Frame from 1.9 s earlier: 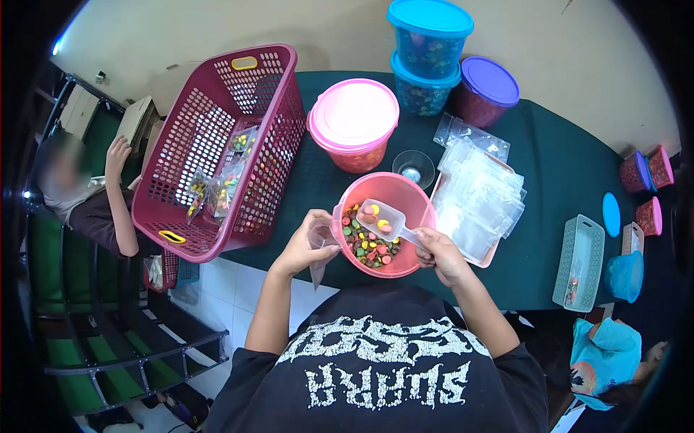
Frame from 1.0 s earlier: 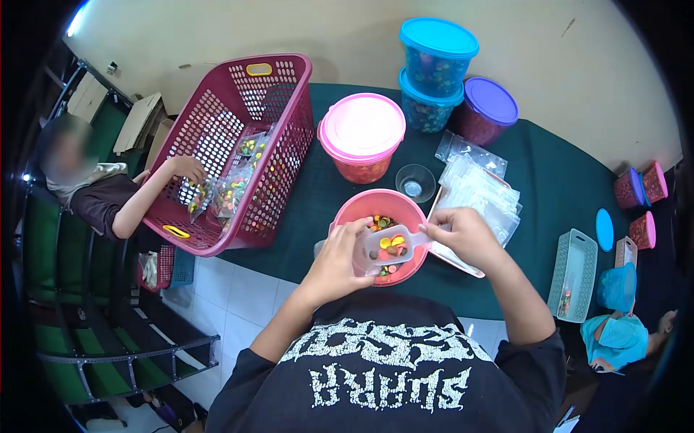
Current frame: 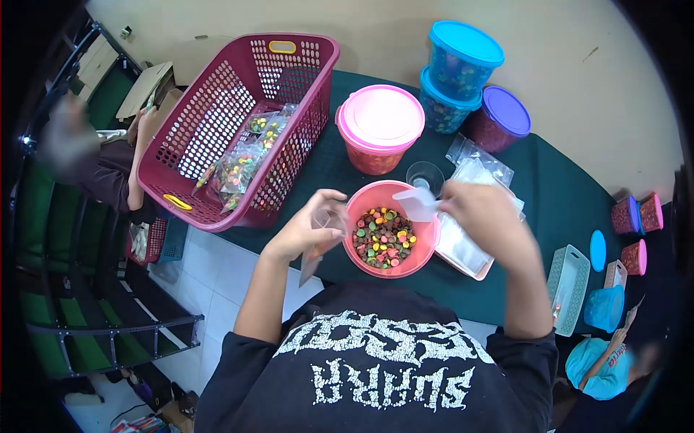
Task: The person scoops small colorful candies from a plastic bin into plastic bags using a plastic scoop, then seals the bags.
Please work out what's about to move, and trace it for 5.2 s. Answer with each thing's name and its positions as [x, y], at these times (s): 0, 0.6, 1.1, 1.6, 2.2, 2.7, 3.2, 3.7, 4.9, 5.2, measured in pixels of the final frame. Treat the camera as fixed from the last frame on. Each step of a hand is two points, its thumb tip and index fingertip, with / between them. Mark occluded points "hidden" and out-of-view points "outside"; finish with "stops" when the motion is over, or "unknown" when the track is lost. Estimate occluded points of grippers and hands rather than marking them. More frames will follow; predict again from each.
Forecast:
clear plastic scoop: [421, 204] [389, 255] [398, 254] [378, 254] [410, 235] [408, 239] [409, 240] [403, 244] [379, 236] [375, 261]
clear zip bag with candies: [322, 237] [323, 238] [335, 240] [338, 244] [323, 246] [336, 247] [375, 254] [378, 265] [311, 239] [317, 236]
pink candy bucket: [390, 228] [388, 229] [398, 237] [402, 245] [384, 239] stops
left hand: [341, 235]/[343, 199] [343, 224]/[341, 206] [360, 234]/[358, 205] [364, 246]/[362, 213] [343, 255]/[335, 217] [371, 267]/[377, 218] [387, 273]/[395, 214] [378, 269]/[426, 216] [331, 231]/[331, 201] [334, 233]/[333, 195]
right hand: [444, 208]/[454, 200] [412, 256]/[406, 257] [410, 270]/[411, 266] [399, 257]/[392, 255] [450, 231]/[447, 228] [450, 227]/[451, 222] [457, 220]/[464, 212] [419, 232]/[411, 211] [392, 249]/[392, 243] [400, 272]/[397, 267]

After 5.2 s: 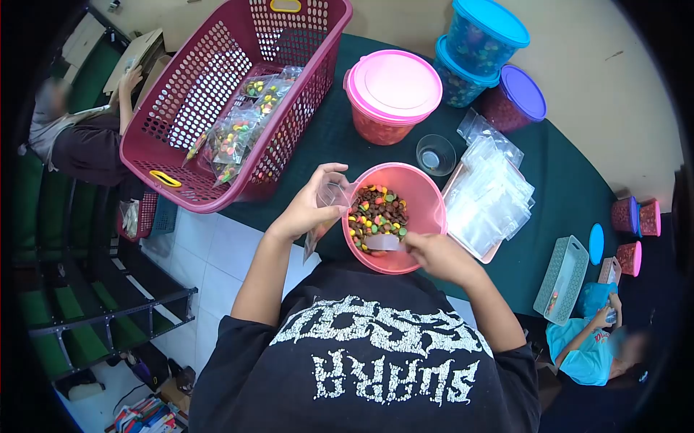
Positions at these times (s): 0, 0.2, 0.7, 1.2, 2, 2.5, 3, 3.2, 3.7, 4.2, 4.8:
clear plastic scoop: [386, 242] [405, 228] [380, 231] [410, 212] [427, 243] [426, 259] [391, 202] [369, 206] [386, 211] [379, 238] [407, 207]
clear zip bag with candies: [324, 214] [330, 216] [331, 220] [330, 222] [371, 259] [371, 276] [297, 226] [300, 225] [331, 208] [341, 207] [327, 208]
left hand: [345, 212]/[343, 169] [349, 217]/[348, 169] [350, 226]/[353, 178] [349, 231]/[343, 186] [401, 269]/[420, 199] [377, 283]/[435, 215] [324, 212]/[325, 173] [326, 211]/[321, 180] [352, 188]/[346, 154] [360, 198]/[354, 157] [347, 204]/[340, 168]
right hand: [413, 255]/[409, 249] [422, 240]/[423, 234] [412, 235]/[415, 232] [456, 213]/[457, 212] [472, 222]/[479, 211] [465, 220]/[473, 201] [399, 206]/[401, 197] [380, 224]/[378, 213] [401, 230]/[399, 223] [408, 239]/[410, 236] [451, 206]/[455, 203]

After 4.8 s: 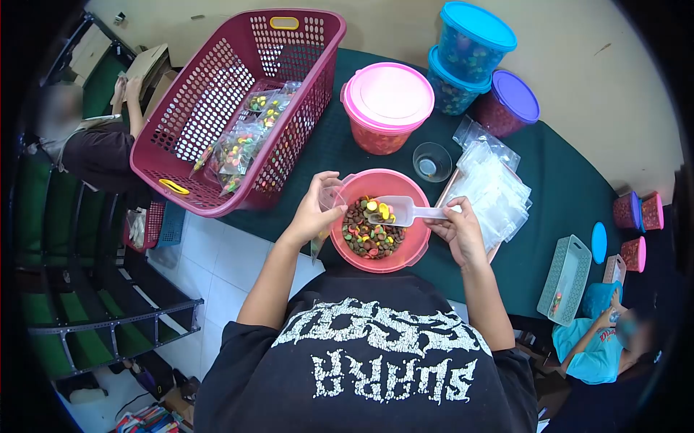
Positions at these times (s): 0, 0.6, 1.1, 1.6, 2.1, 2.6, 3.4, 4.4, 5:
clear plastic scoop: [402, 211] [414, 221] [421, 246] [387, 201] [379, 228] [375, 247] [366, 217] [401, 204] [411, 207]
clear zip bag with candies: [326, 213] [371, 236] [376, 274] [315, 243] [314, 241] [320, 238] [312, 237] [329, 214] [366, 231]
left hand: [345, 209]/[338, 176] [391, 248]/[397, 191] [377, 274]/[435, 224] [321, 226]/[342, 178] [323, 222]/[337, 183] [331, 222]/[344, 186] [320, 218]/[335, 183] [345, 236]/[338, 177] [383, 247]/[372, 186]
right hand: [445, 208]/[448, 205] [451, 199]/[460, 177] [448, 188]/[460, 162] [397, 206]/[394, 194] [396, 231]/[393, 225] [386, 249]/[386, 241] [404, 211]/[406, 203] [443, 178]/[451, 170] [458, 182]/[476, 166]

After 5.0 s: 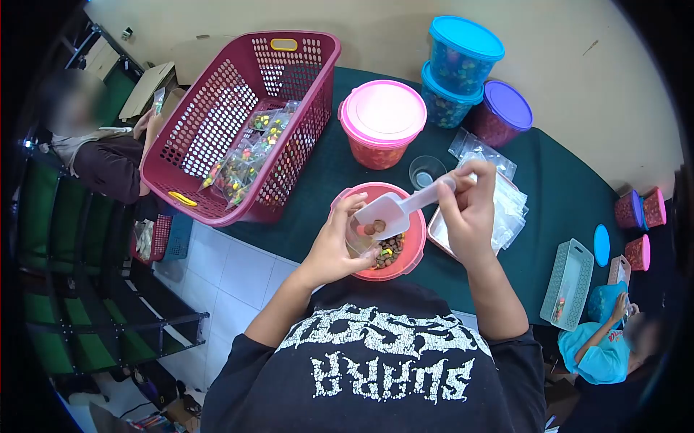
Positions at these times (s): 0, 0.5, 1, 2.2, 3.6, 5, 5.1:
clear plastic scoop: [395, 211] [457, 161] [433, 182] hidden [427, 186] stops
clear zip bag with candies: [359, 237] [325, 240] [311, 240] [281, 226] [279, 225] [437, 260] [438, 260]
round pink lid: [384, 110] [384, 110] [384, 110] [378, 106] [355, 191] [378, 200] [378, 200]
left hand: [376, 253]/[363, 196] [318, 241]/[314, 182] [312, 236]/[282, 193] [291, 239]/[286, 199] [291, 235]/[275, 196] [438, 252]/[430, 247] [438, 253]/[431, 248]
right hand: [440, 187]/[456, 171] [501, 164]/[508, 160] [452, 189]/[455, 185] [382, 145]/[384, 133] [343, 248]/[353, 232] [443, 256]/[446, 249] [444, 256]/[446, 251]

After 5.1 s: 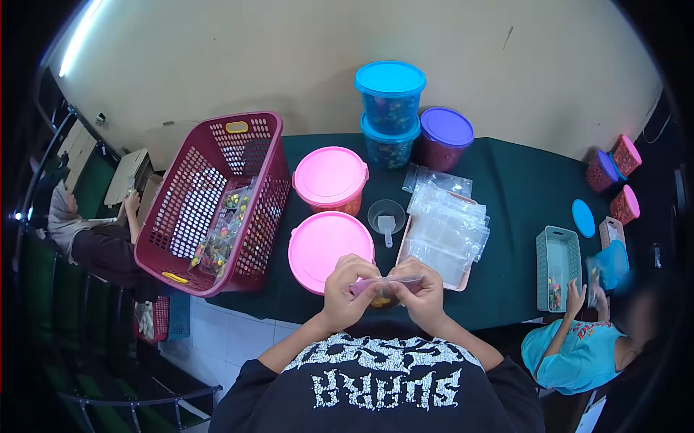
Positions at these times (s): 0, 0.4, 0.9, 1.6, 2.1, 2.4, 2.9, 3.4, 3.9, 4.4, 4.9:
clear zip bag with candies: [384, 290] [386, 295] [391, 292] [383, 291] [387, 294] [387, 286] [380, 280] [380, 270] [389, 289] [387, 289] [381, 295]
left hand: [382, 284]/[375, 282] [384, 288]/[375, 286] [380, 288]/[373, 287] [381, 284]/[375, 279] [380, 281]/[379, 281] [387, 285]/[384, 282] [366, 269]/[364, 270] [358, 263]/[349, 254] [384, 281]/[387, 275] [387, 284]/[386, 278] [375, 286]/[373, 287]
right hand: [388, 286]/[390, 281] [390, 286]/[392, 281] [407, 272]/[410, 270] [405, 282]/[406, 279] [399, 284]/[401, 279] [391, 286]/[393, 278] [398, 280]/[404, 275] [405, 273]/[412, 272] [392, 279]/[401, 260] [393, 284]/[398, 276] [393, 294]/[397, 290]

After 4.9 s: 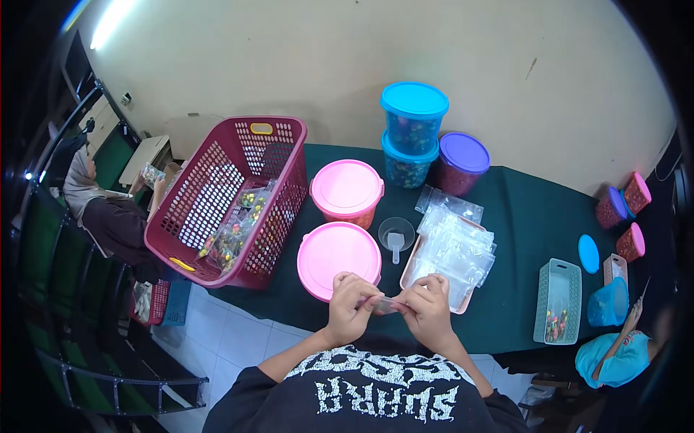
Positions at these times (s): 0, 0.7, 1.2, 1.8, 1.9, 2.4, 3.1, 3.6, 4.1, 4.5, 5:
clear zip bag with candies: [384, 305] [366, 294] [309, 276] [193, 238] [195, 234] [196, 236] [205, 230] hidden hidden hidden hidden
empty clear zip bag: hidden hidden hidden hidden hidden hidden [439, 283] [439, 283] [439, 283] [447, 286] [470, 274]
left hand: [379, 296]/[376, 297] [339, 273]/[340, 263] [302, 285]/[307, 268] [195, 240]/[199, 229] [195, 238]/[196, 225] [191, 233]/[181, 210] [217, 274]/[217, 270] [392, 309]/[401, 294] [416, 312]/[419, 292] [426, 294]/[428, 273] [446, 278]/[441, 273]
right hand: [395, 307]/[400, 303] [373, 295]/[377, 286] [323, 268]/[323, 261] [200, 238]/[210, 231] [203, 237]/[214, 228] [213, 222]/[236, 209] [308, 264]/[307, 257] [460, 297]/[467, 293] [471, 281]/[482, 281] [479, 283]/[479, 287] [494, 291]/[489, 294]

